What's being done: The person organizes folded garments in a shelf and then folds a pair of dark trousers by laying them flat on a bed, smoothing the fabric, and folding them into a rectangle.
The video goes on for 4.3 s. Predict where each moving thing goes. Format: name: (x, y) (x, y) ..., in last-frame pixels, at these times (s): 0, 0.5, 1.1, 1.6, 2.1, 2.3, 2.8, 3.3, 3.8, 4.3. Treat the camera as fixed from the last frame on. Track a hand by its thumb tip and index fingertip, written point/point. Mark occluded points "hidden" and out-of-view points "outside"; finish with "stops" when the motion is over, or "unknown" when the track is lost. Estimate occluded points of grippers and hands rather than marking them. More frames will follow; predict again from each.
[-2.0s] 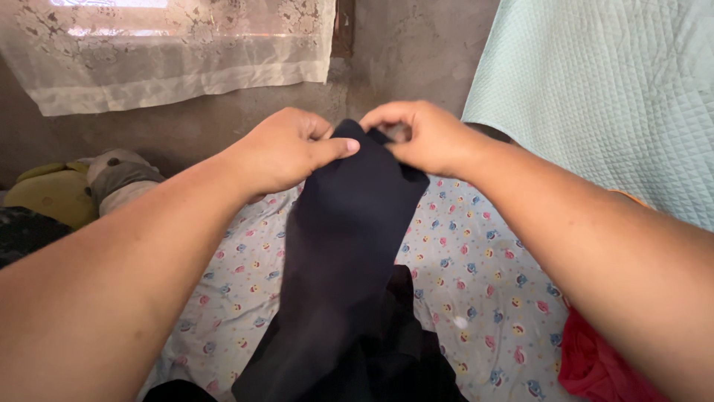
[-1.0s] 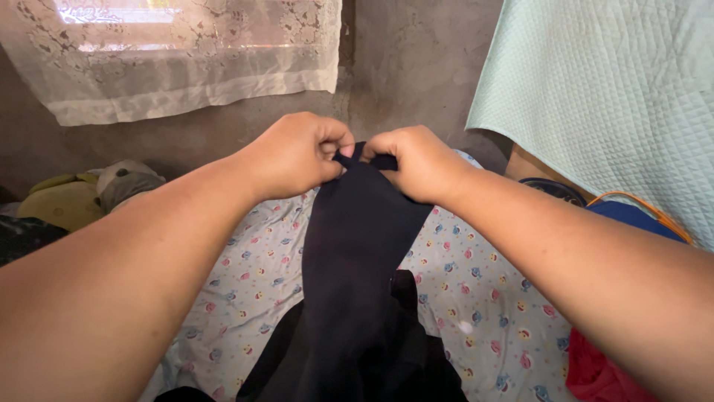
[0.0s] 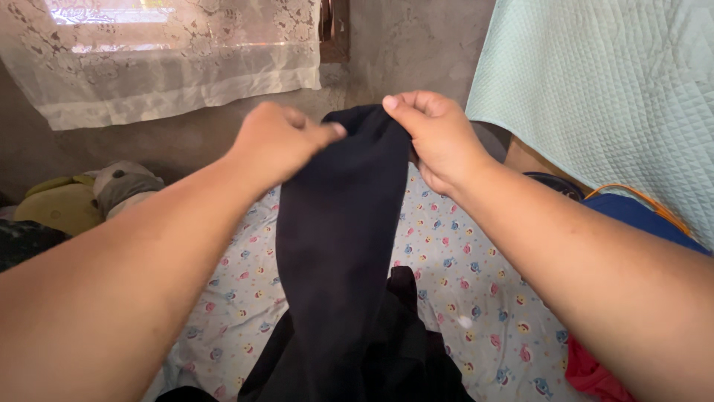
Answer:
dark navy trousers: (335, 257) (322, 253) (342, 251) (360, 256) (355, 258) (350, 262) (350, 264) (373, 270) (369, 291) (333, 316)
left hand: (330, 135)/(311, 148) (314, 113)/(298, 127) (344, 98)/(346, 104) (337, 203)/(341, 188) (307, 159)/(311, 148) (334, 129)/(343, 122) (355, 140)/(342, 141) (296, 112)/(290, 118) (332, 177)/(325, 169) (263, 172)/(258, 164)
right hand: (392, 100)/(388, 108) (342, 117)/(343, 117) (358, 156)/(366, 163) (415, 77)/(406, 95) (416, 107)/(387, 106) (392, 105)/(363, 115) (394, 81)/(354, 125) (382, 131)/(374, 143) (375, 136)/(367, 142) (386, 196)/(387, 198)

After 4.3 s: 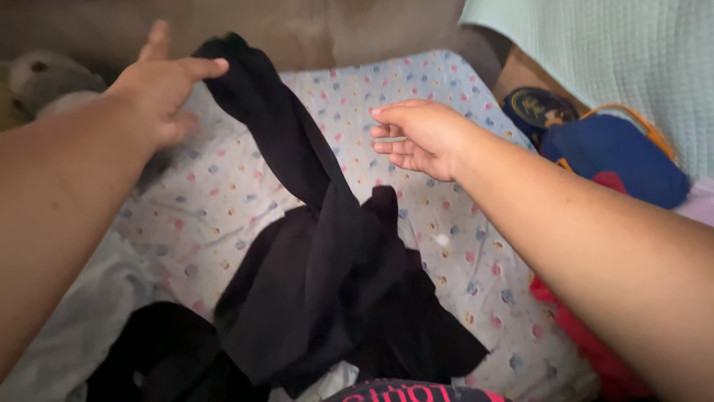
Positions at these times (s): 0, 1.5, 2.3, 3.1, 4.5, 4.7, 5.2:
dark navy trousers: (318, 246) (365, 177) (335, 159) (366, 154) (322, 165) (319, 167) (290, 185)
left hand: (226, 82)/(220, 71) (325, 156)/(314, 109) (309, 33)/(305, 57) (371, 165)/(264, 119) outside outside (180, 19)/(203, 32)
right hand: (378, 115)/(378, 117) (382, 58)/(366, 79) (377, 64)/(356, 82) outside/(375, 2) (321, 145)/(295, 163) (332, 190)/(311, 176) (340, 140)/(337, 147)

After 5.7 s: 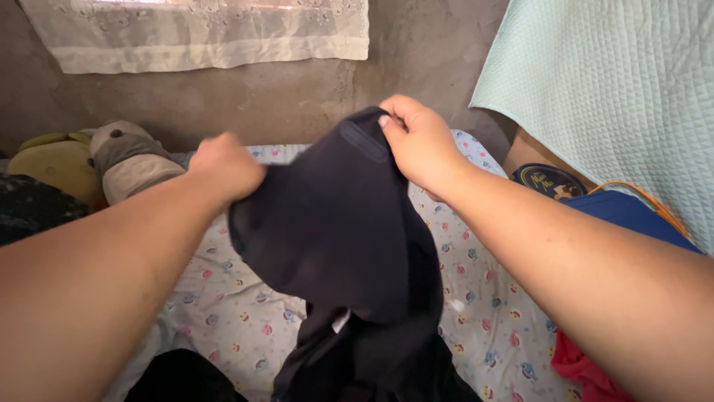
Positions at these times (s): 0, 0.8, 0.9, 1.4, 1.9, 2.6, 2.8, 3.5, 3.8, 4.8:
dark navy trousers: (340, 240) (364, 235) (358, 230) (343, 218) (353, 258) (364, 249) (368, 246) (341, 248) (344, 247) (361, 248)
left hand: (252, 155)/(241, 156) (348, 114)/(349, 113) (343, 100)/(350, 102) (306, 83)/(286, 82) (336, 203)/(333, 158) (358, 100)/(367, 100) (365, 91)/(380, 94) (302, 108)/(302, 118) (314, 119)/(311, 117) (340, 87)/(350, 90)
right hand: (380, 119)/(374, 121) (379, 138)/(404, 156) (378, 154)/(405, 165) (408, 92)/(381, 105) (385, 121)/(356, 130) (392, 129)/(382, 135) (390, 178)/(387, 156) (363, 136)/(372, 157) (378, 89)/(366, 109) (399, 172)/(396, 154)

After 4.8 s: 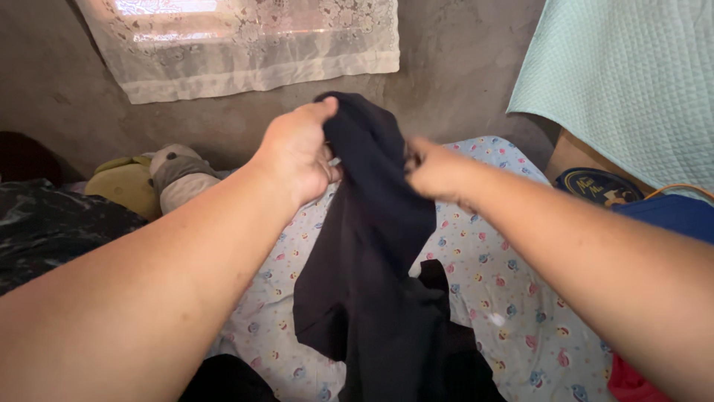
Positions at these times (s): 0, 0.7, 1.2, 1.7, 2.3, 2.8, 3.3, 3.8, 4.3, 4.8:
dark navy trousers: (366, 257) (362, 253) (374, 258) (390, 263) (356, 263) (368, 270) (372, 276) (356, 277) (351, 276) (363, 277)
left hand: (336, 106)/(347, 107) (316, 108)/(335, 119) (359, 172)/(364, 138) (343, 206)/(351, 197) (354, 104)/(347, 100) (408, 110)/(407, 117) (401, 110)/(397, 123) (341, 155)/(339, 141) (322, 140)/(329, 149) (366, 172)/(382, 170)
right hand: (400, 182)/(398, 165) (387, 126)/(376, 128) (394, 89)/(381, 99) (441, 97)/(423, 107) (388, 148)/(381, 144) (395, 227)/(380, 222) (395, 252)/(378, 234) (407, 136)/(401, 122) (397, 105)/(385, 99) (403, 100)/(392, 110)

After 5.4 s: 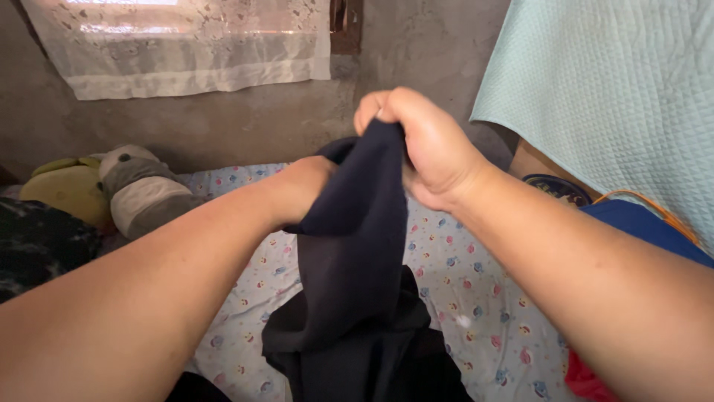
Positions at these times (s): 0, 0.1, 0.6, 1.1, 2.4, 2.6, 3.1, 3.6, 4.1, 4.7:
dark navy trousers: (351, 279) (350, 278) (326, 267) (327, 255) (352, 274) (355, 271) (357, 275) (343, 275) (335, 273) (345, 274)
left hand: (363, 207)/(361, 188) (347, 187)/(345, 189) (315, 110)/(298, 119) (321, 72)/(330, 94) (338, 203)/(346, 178) (357, 197)/(358, 189) (347, 181)/(346, 182) (348, 202)/(334, 187) (329, 189)/(321, 185) (340, 195)/(333, 188)
right hand: (373, 108)/(376, 133) (352, 130)/(371, 156) (356, 217)/(350, 155) (335, 137)/(341, 155) (371, 127)/(351, 143) (374, 114)/(352, 135) (348, 176)/(347, 172) (370, 144)/(352, 156) (359, 244)/(344, 220) (381, 204)/(377, 199)

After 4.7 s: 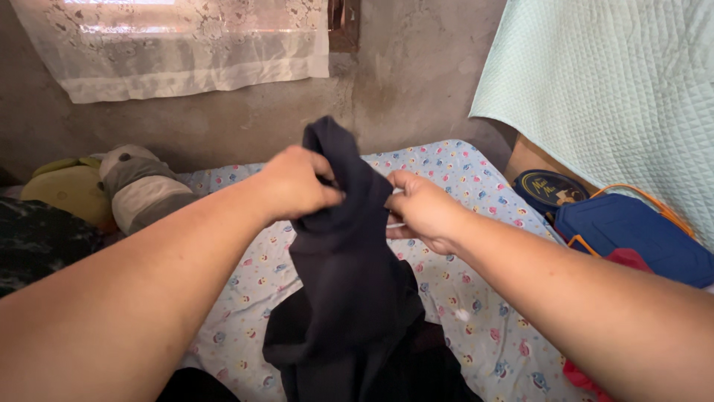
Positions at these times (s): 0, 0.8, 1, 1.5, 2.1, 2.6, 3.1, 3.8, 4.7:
dark navy trousers: (346, 274) (353, 283) (352, 281) (353, 275) (355, 263) (367, 282) (360, 273) (341, 274) (360, 267)
left hand: (338, 193)/(330, 186) (324, 208)/(328, 202) (323, 203)/(332, 203) (322, 202)/(329, 195) (280, 107)/(275, 111) (350, 148)/(339, 154) (338, 192)/(326, 181) (324, 162)/(320, 163) (350, 174)/(350, 173)
right hand: (381, 201)/(376, 196) (371, 191)/(347, 165) (370, 220)/(355, 171) (381, 246)/(372, 214) (403, 248)/(402, 221) (366, 138)/(355, 153) (379, 124)/(345, 147) (374, 196)/(346, 160) (399, 165)/(372, 128)

